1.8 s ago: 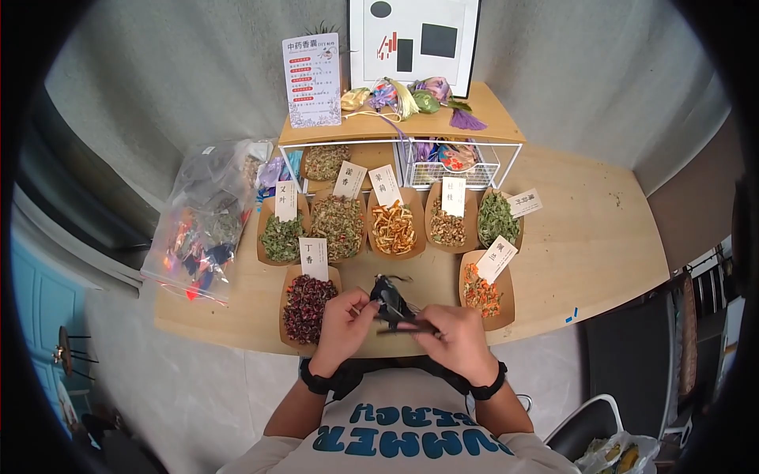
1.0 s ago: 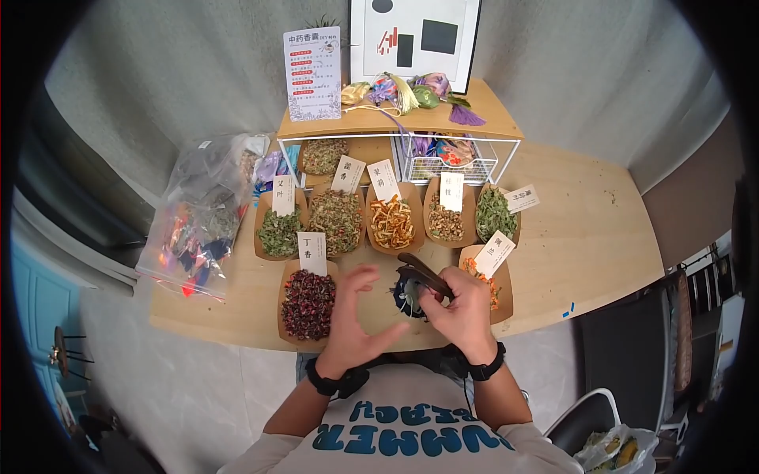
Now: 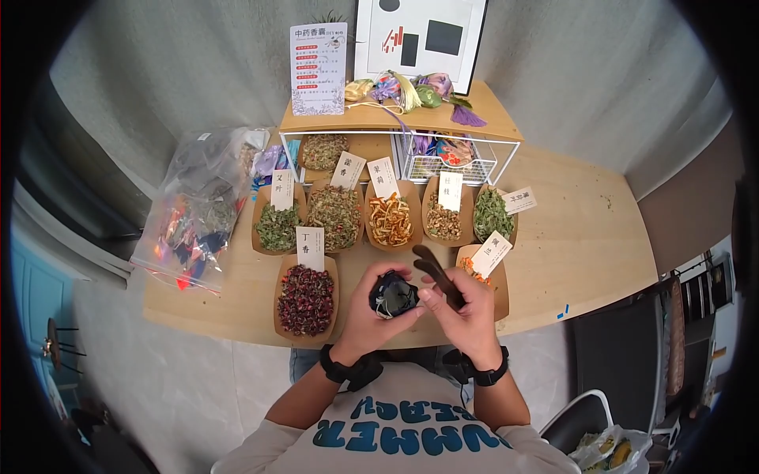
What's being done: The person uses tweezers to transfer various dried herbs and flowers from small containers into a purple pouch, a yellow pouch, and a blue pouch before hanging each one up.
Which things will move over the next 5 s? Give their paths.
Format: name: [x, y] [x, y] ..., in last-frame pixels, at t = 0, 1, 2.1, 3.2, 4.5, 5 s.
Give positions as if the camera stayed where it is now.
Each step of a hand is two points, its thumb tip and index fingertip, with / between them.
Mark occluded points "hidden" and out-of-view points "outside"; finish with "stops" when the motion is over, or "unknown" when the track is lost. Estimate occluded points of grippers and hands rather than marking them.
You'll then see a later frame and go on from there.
dark blue tasseled pouch: [393, 295] [377, 277] [388, 285] [393, 271] [442, 236] [426, 265]
dark wooden tweezers: [440, 277] [510, 247] [474, 227] [468, 229] [483, 220] [461, 215]
left hand: [420, 312]/[404, 269] [382, 275]/[380, 250] [411, 294]/[396, 270] [417, 276]/[391, 255] [458, 249]/[441, 222] [445, 279]/[426, 250]
right hand: [419, 292]/[432, 288] [511, 257]/[514, 249] [477, 233]/[478, 227] [471, 234]/[476, 228] [494, 230]/[499, 221] [464, 221]/[469, 217]

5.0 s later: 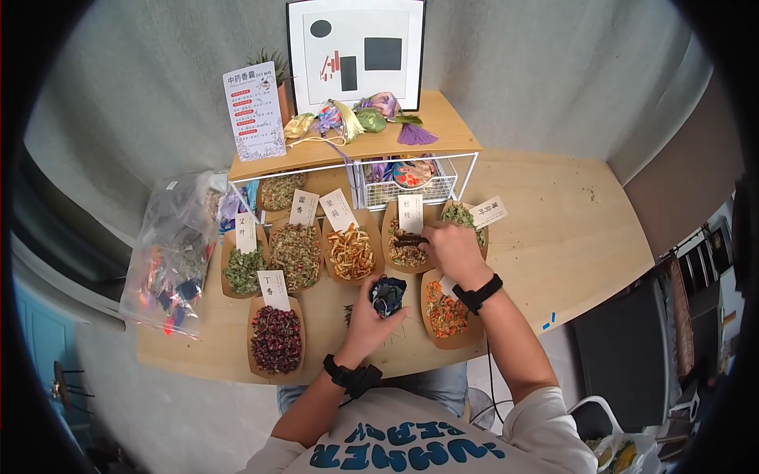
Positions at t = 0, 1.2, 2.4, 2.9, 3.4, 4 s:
dark blue tasseled pouch: [387, 296] [402, 285] [406, 290] stops
dark wooden tweezers: [421, 239] [442, 239] [434, 246] [437, 265] [432, 245] [427, 250]
left hand: [407, 309]/[386, 281] [419, 295]/[395, 267] [416, 302]/[398, 270] [415, 299]/[395, 268] [419, 302]/[400, 270] [419, 303]/[401, 272]
right hand: [425, 246]/[430, 241] [453, 245]/[456, 240] [443, 252]/[446, 249] [442, 271]/[443, 260] [438, 250]/[440, 244] [433, 254]/[439, 252]

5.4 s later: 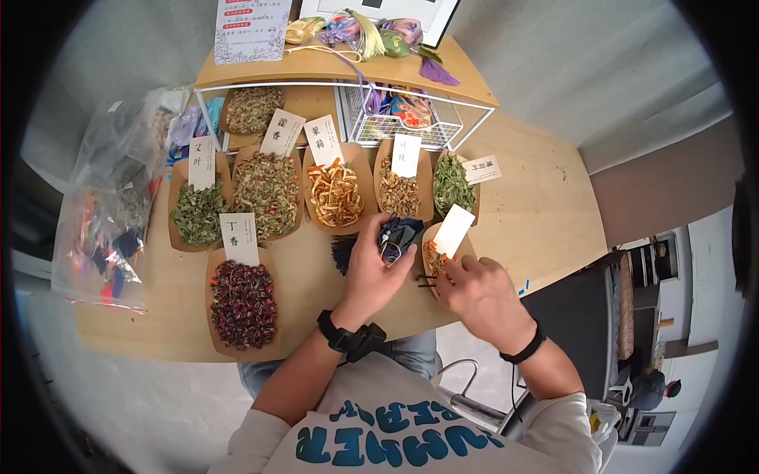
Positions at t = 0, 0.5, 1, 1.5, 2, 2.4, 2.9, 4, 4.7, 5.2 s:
dark blue tasseled pouch: [398, 238] [405, 243] [406, 246] [409, 250] [403, 251] [408, 250] stops
dark wooden tweezers: [441, 281] [438, 281] [473, 268] [477, 237] hidden hidden hidden [484, 235] [433, 193] [446, 206]
left hand: [411, 247]/[394, 220] [416, 254]/[398, 222] [413, 258]/[397, 221] [419, 266]/[408, 231] [415, 266]/[404, 230] [418, 267]/[408, 231] [417, 266]/[406, 230] [420, 262]/[407, 230] [421, 264]/[409, 227] [423, 267]/[411, 225]
right hand: [456, 292]/[457, 291] [452, 293]/[449, 290] [494, 278]/[492, 271] [485, 250]/[491, 237] [668, 352]/[647, 380] [657, 384]/[640, 413] [626, 455]/[618, 445] [493, 242]/[498, 240] [442, 203]/[447, 200] [450, 211]/[456, 210]

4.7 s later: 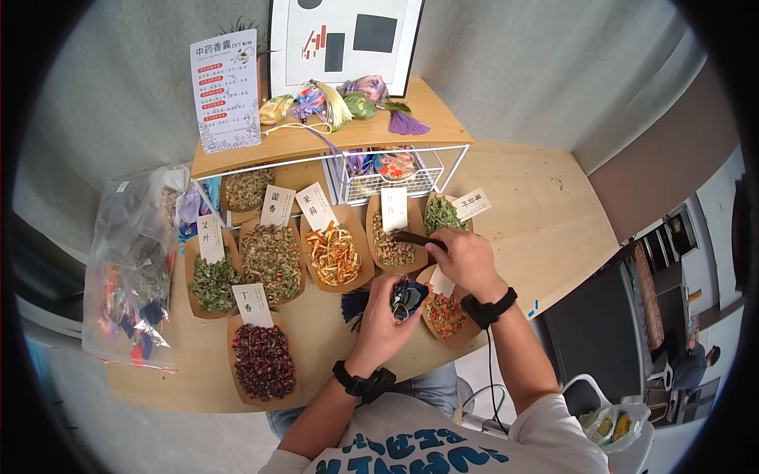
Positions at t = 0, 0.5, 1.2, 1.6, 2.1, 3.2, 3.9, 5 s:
dark wooden tweezers: [422, 241] [437, 250] [425, 250] [438, 247] [439, 253] [440, 266] [422, 249] [439, 254]
right hand: [431, 248]/[436, 244] [441, 253]/[447, 251] [435, 256]/[441, 256] [450, 255]/[455, 247] [449, 264]/[453, 254] [452, 274]/[454, 261] [429, 257]/[433, 250] [449, 262]/[452, 254]

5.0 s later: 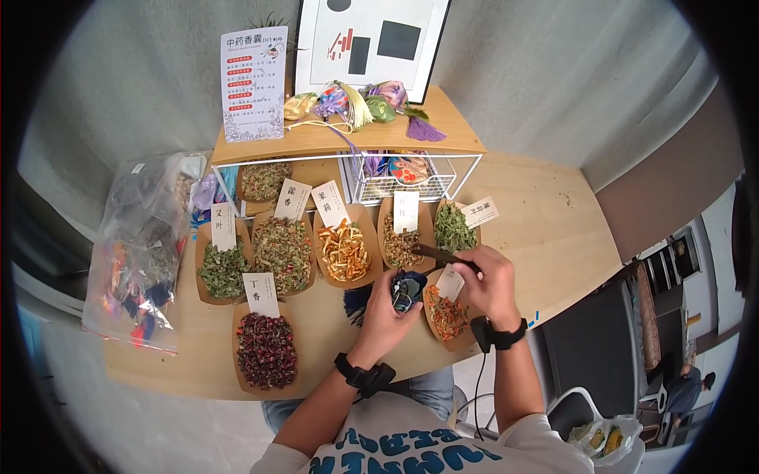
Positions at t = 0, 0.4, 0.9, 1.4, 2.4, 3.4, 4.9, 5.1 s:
dark wooden tweezers: [447, 257] [446, 245] [445, 249] [426, 259] [454, 268] [433, 264] [423, 253] [439, 249]
right hand: [457, 266]/[460, 258] [453, 255]/[456, 248] [452, 256]/[456, 253] [436, 266]/[440, 262] [460, 283]/[462, 272] [439, 270]/[446, 268] [436, 259]/[437, 255] [448, 260]/[451, 256]

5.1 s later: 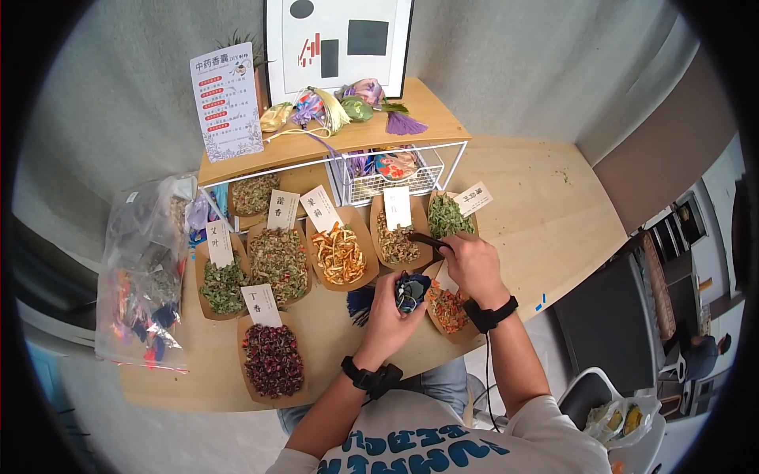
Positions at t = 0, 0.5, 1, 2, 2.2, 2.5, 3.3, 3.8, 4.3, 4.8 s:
dark wooden tweezers: [433, 242] [421, 254] [426, 243] [421, 245] [428, 236] [437, 245] [428, 255] [426, 250] [438, 245] [445, 249]

